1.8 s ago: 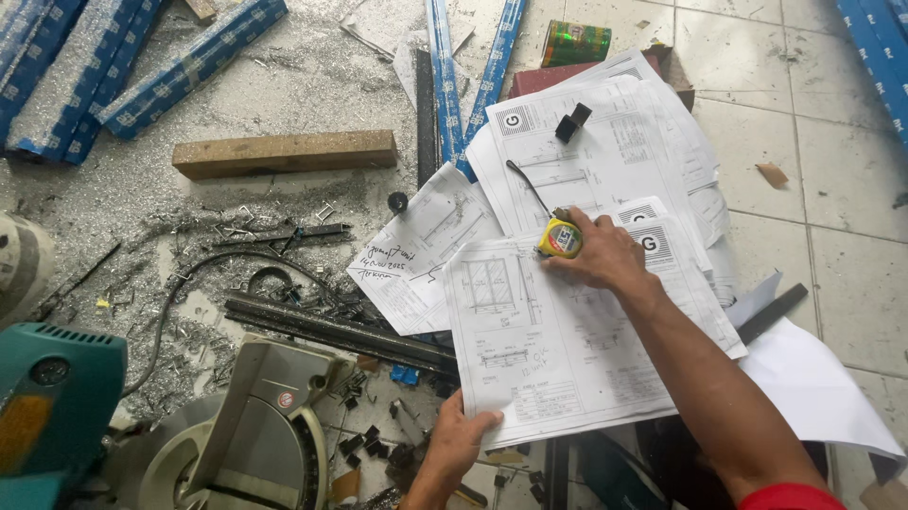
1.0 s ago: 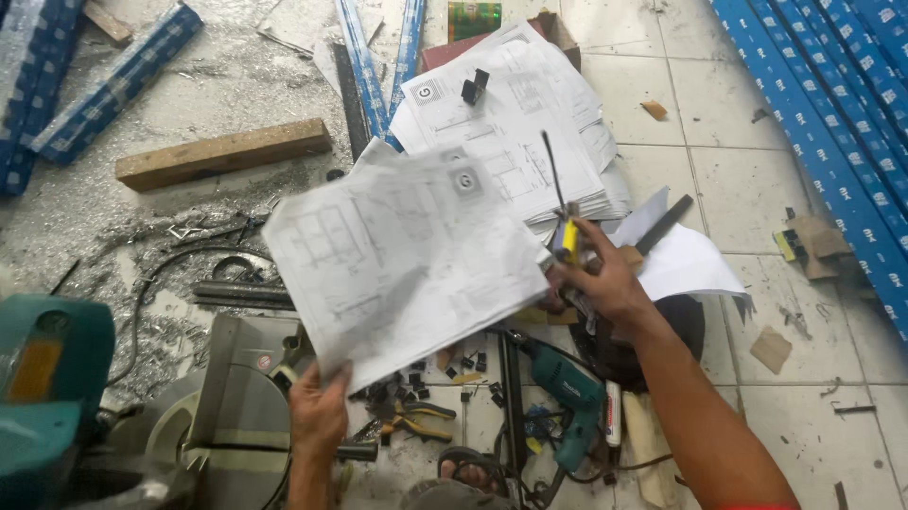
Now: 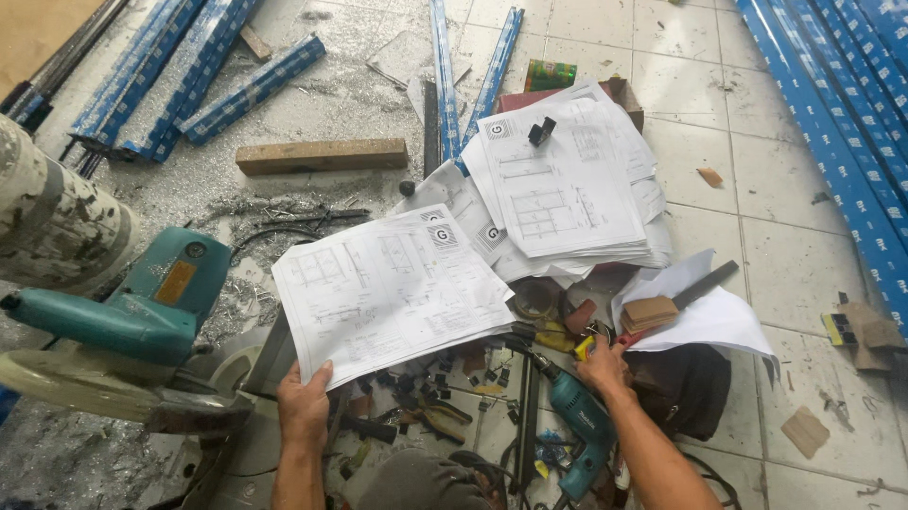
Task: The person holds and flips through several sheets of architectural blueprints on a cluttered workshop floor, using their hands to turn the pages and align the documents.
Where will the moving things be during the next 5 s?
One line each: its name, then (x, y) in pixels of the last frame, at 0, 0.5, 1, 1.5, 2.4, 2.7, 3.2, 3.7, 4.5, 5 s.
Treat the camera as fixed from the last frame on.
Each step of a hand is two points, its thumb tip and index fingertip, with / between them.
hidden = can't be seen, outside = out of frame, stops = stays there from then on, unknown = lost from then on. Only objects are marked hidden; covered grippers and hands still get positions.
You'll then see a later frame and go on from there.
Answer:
yellow tape measure: (589, 344) (580, 356) (584, 366) stops
stack of blueprint sheets: (390, 293) (399, 313) (404, 312) (404, 312) (441, 297) outside outside outside hidden hidden
stack of blueprints with three-panel door drawing: (560, 177) (560, 177) (566, 181) (555, 153) (629, 257) outside (419, 479) outside outside outside
left hand: (328, 363)/(322, 347) (356, 392)/(350, 377) (359, 386)/(351, 377) (357, 377)/(354, 373) (461, 338)/(481, 330) outside outside outside outside outside
right hand: (573, 362)/(596, 339) (566, 364)/(593, 343) (520, 267)/(532, 234) (592, 168)/(593, 173) (710, 133)/(702, 52) (398, 473)/(339, 477) outside outside/(390, 406) outside/(509, 509) outside

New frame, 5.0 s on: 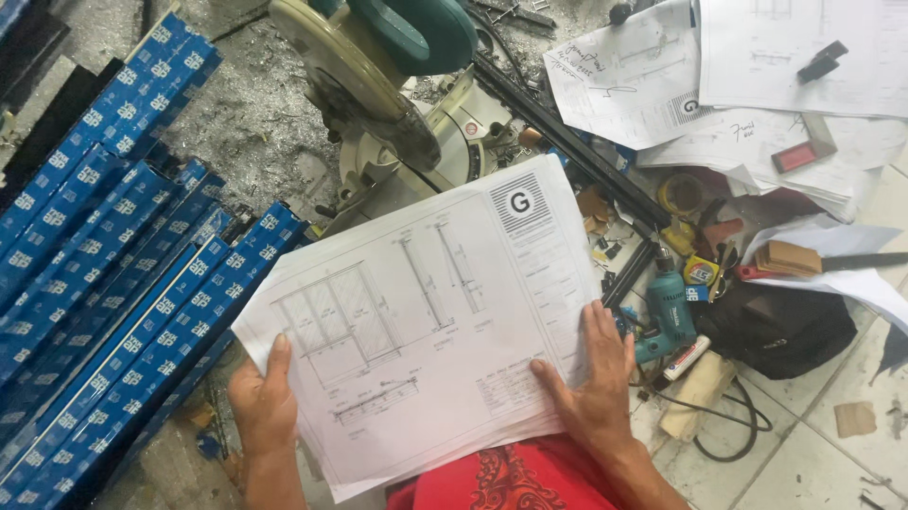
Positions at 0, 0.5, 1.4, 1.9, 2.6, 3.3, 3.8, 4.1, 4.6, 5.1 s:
stack of blueprints with three-panel door drawing: (426, 323) (438, 325) (455, 307) (449, 304) (475, 321) (436, 325) (467, 341) (453, 334) (438, 333) (433, 342)
left hand: (282, 340)/(292, 335) (293, 347)/(294, 338) (389, 376)/(370, 362) (453, 403)/(418, 357) (216, 405)/(203, 389) (125, 443)/(106, 421) (348, 406)/(323, 371) (180, 420)/(139, 399) (98, 466)/(29, 447) (14, 486)/outside
right hand: (537, 366)/(588, 310) (538, 360)/(593, 302) (579, 321)/(629, 261) (585, 336)/(597, 261) (559, 348)/(630, 289) (566, 352)/(600, 286) (324, 436)/(323, 302) (559, 340)/(630, 272) (584, 344)/(634, 295) (594, 329)/(647, 290)

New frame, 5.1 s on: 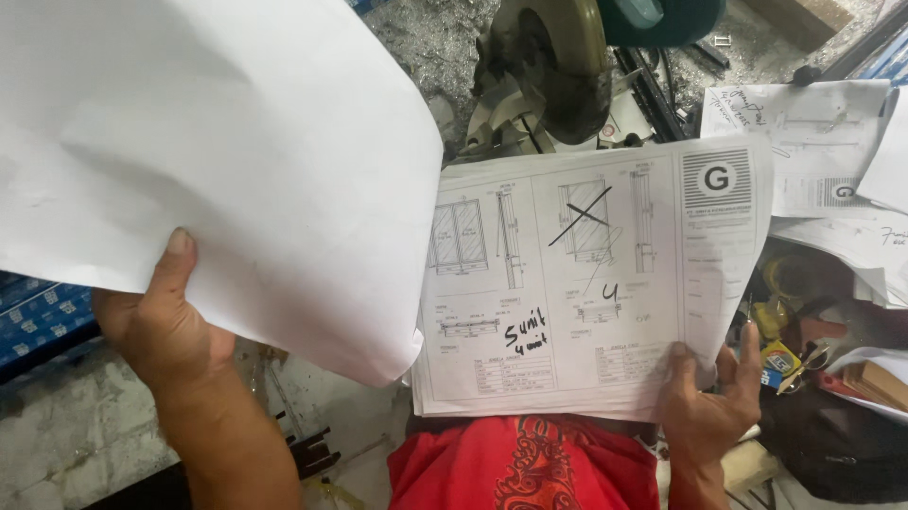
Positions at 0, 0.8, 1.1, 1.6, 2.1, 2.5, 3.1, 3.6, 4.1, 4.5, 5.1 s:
left hand: (188, 239)/(131, 200) (204, 236)/(150, 199) (205, 234)/(150, 195) (208, 235)/(155, 195) (210, 234)/(161, 193) (215, 235)/(164, 192) (221, 234)/(174, 192) (225, 230)/(171, 184) (226, 231)/(182, 189) (227, 228)/(180, 185) (300, 257)/(225, 198)
right hand: (684, 347)/(761, 329) (682, 352)/(765, 330) (682, 351)/(760, 327) (678, 350)/(752, 326) (678, 353)/(740, 323) (678, 354)/(736, 324) (678, 355)/(734, 326) (679, 356)/(736, 327) (678, 356)/(733, 326) (680, 354)/(732, 329) (689, 354)/(745, 328)

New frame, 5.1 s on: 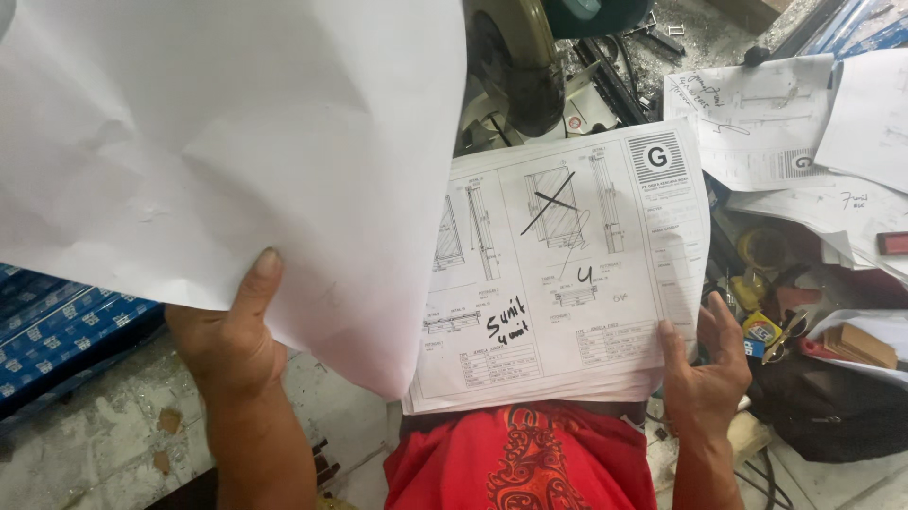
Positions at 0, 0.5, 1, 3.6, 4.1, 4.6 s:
stack of blueprints with three-panel door drawing: (525, 272) (524, 267) (544, 264) hidden outside outside
stack of blueprints with two-panel window drawing: (865, 116) (865, 116) (865, 116) outside outside outside
left hand: (271, 256)/(192, 204) (416, 267)/(397, 233) (573, 341)/(529, 354) unknown
right hand: (667, 325)/(718, 295) (667, 327)/(716, 292) (695, 326)/(725, 296) outside outside outside

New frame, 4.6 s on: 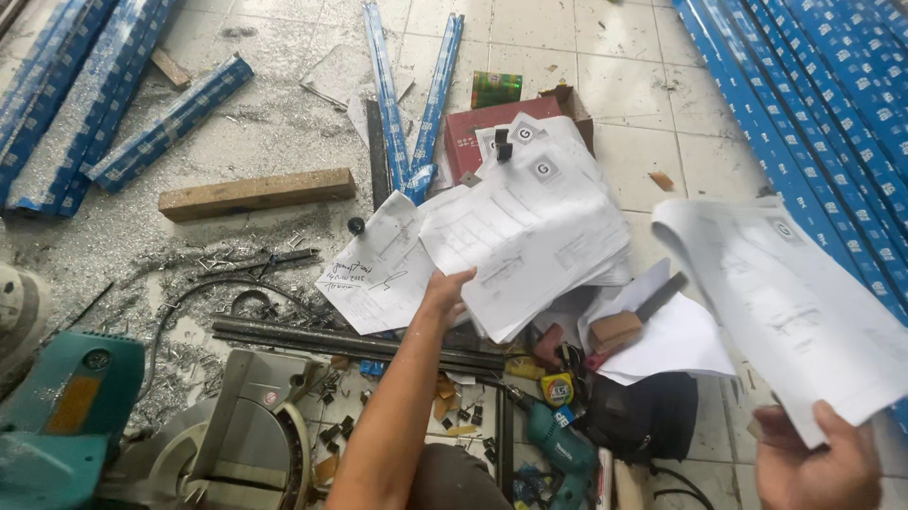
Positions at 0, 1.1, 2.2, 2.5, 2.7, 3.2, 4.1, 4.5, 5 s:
stack of blueprints with three-panel door drawing: (525, 238) (458, 328) stops
stack of blueprints with two-panel window drawing: (780, 312) outside outside outside outside outside outside outside outside
left hand: (473, 269)/(460, 260) outside outside outside outside outside outside outside outside
right hand: (814, 412)/(839, 386) outside/(560, 465) outside outside outside outside outside outside outside

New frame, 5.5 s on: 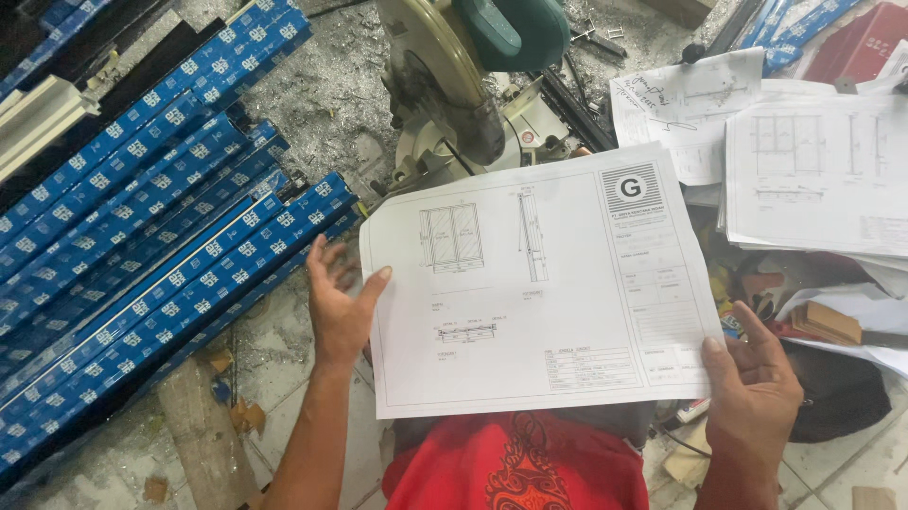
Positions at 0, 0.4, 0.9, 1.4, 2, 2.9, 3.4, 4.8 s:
left hand: (392, 273)/(331, 237) (521, 402)/(523, 332) (428, 287)/(442, 281) (381, 278)/(395, 242) (391, 281)/(407, 248) (393, 287)/(409, 255) (361, 287)/(372, 246) (318, 268)/(325, 231)
right hand: (711, 341)/(740, 305) (740, 323)/(753, 271) (620, 359)/(711, 324) (608, 362)/(685, 331) (610, 359)/(695, 336) (662, 355)/(709, 311) (708, 345)/(735, 309) (727, 351)/(727, 318)

